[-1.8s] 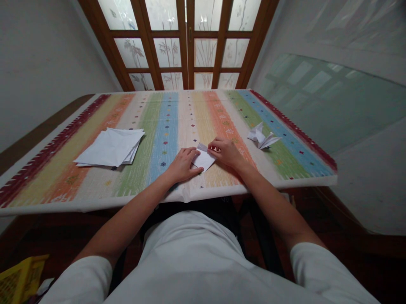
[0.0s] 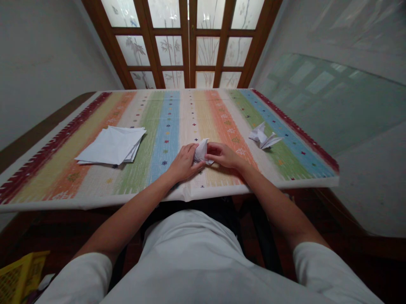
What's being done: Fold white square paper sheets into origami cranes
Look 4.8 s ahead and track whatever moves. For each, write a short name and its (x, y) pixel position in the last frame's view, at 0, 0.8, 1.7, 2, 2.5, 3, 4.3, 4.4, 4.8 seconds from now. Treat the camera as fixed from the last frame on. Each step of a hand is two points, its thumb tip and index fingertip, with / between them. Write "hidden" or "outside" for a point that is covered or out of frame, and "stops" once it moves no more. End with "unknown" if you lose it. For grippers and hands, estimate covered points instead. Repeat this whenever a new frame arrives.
partly folded white origami paper: (202, 153) (203, 151) (202, 159) (205, 158) (207, 160) (206, 159) (205, 159) (205, 159) (204, 151)
left hand: (205, 163)/(202, 147) (201, 160)/(202, 148) (195, 158)/(203, 147) (204, 161)/(205, 148) (201, 166)/(202, 161) (200, 163)/(202, 162) (198, 163)/(200, 158) stops
right hand: (202, 159)/(204, 156) (201, 156)/(206, 149) (204, 159)/(203, 155) (206, 155)/(203, 153) (208, 155)/(206, 155) (207, 161)/(208, 159) (213, 165)/(210, 157) (212, 167)/(207, 158) (211, 155)/(212, 155)

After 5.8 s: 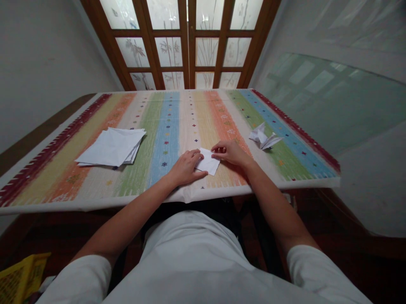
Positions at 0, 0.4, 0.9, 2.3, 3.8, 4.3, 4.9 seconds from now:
partly folded white origami paper: (208, 162) (209, 162) (209, 159) (205, 153) (205, 162) (206, 164) (205, 168)
left hand: (206, 173)/(204, 161) (206, 172)/(205, 159) (204, 172)/(205, 155) (204, 164)/(204, 151) (197, 164)/(204, 150) (197, 165)/(204, 152) (200, 161)/(205, 158)
right hand: (211, 156)/(211, 154) (213, 154)/(211, 152) (214, 150)/(217, 152) (206, 161)/(206, 159) (206, 162)/(206, 156) (206, 157)/(205, 154) (203, 160)/(203, 158)

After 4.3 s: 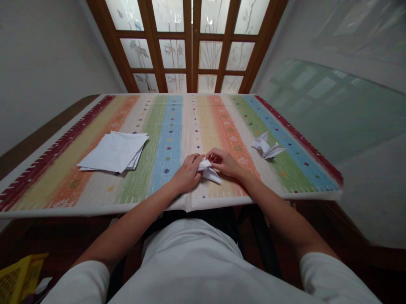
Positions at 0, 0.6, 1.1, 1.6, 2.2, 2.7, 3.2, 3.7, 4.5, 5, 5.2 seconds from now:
partly folded white origami paper: (208, 171) (207, 175) (207, 178) (207, 179) (205, 186) (206, 181) (206, 181) (206, 181) (198, 169) stops
left hand: (199, 171)/(206, 158) (202, 168)/(207, 165) (201, 173)/(207, 171) (199, 172)/(205, 169) (197, 183)/(204, 180) (203, 186)/(204, 169) (204, 182)/(205, 166) (204, 180)/(206, 169) (191, 171)/(194, 164) stops
right hand: (208, 164)/(207, 161) (205, 167)/(205, 164) (205, 171)/(202, 168) (205, 170)/(206, 170) (208, 177)/(208, 181) (212, 166)/(214, 152) (211, 163)/(212, 150) (206, 154)/(203, 147) (200, 169)/(197, 165) (201, 172)/(195, 169) (204, 182)/(195, 171)

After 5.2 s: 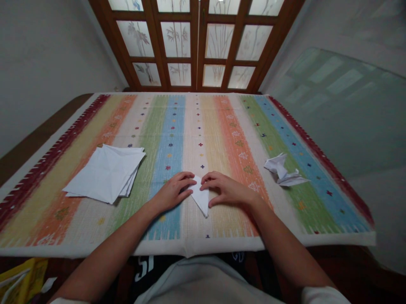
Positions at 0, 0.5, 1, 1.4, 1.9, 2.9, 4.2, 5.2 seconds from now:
partly folded white origami paper: (201, 194) (200, 194) (200, 190) (200, 189) (194, 184) (199, 180) (202, 183) (201, 180)
left hand: (191, 190)/(197, 185) (189, 194)/(198, 188) (191, 184)/(195, 178) (192, 185)/(197, 187) (197, 180)/(199, 182) (192, 178)/(191, 166) (196, 189)/(202, 185) (189, 197)/(196, 193)
right hand: (207, 205)/(198, 193) (206, 197)/(202, 191) (206, 181)/(206, 182) (203, 184)/(206, 181) (198, 194)/(192, 181) (206, 176)/(204, 168) (209, 182)/(201, 184) (208, 187)/(205, 184)

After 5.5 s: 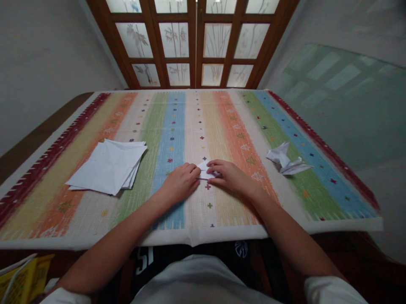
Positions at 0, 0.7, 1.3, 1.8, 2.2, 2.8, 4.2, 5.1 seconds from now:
left hand: (197, 179)/(199, 180) (201, 179)/(204, 176) (200, 176)/(198, 178) (197, 173)/(197, 175) (197, 173)/(197, 175) (196, 176)/(198, 180) (198, 171)/(197, 174) (194, 170)/(198, 171)
right hand: (209, 180)/(207, 178) (210, 177)/(207, 179) (210, 174)/(208, 177) (212, 172)/(210, 173) (211, 172)/(210, 172) (209, 175)/(207, 180) (206, 165)/(202, 165) (205, 166)/(205, 167)

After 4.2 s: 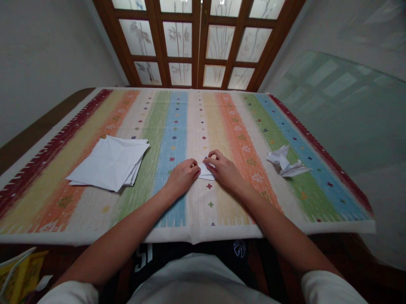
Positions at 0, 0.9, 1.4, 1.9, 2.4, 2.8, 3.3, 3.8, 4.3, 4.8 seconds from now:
left hand: (199, 171)/(198, 174) (195, 170)/(198, 171) (193, 172)/(199, 173) (194, 173)/(198, 177) (193, 176)/(197, 177) (192, 175)/(195, 177) (192, 178)/(194, 180) (198, 177)/(195, 179) (197, 175)/(200, 173) (201, 178)/(203, 176)
right hand: (207, 165)/(202, 165) (205, 166)/(206, 167) (209, 174)/(206, 172) (209, 170)/(206, 173) (211, 171)/(203, 173) (210, 171)/(204, 172) (209, 171)/(205, 175) (208, 174)/(205, 175) (209, 169)/(203, 171) (212, 177)/(208, 173)

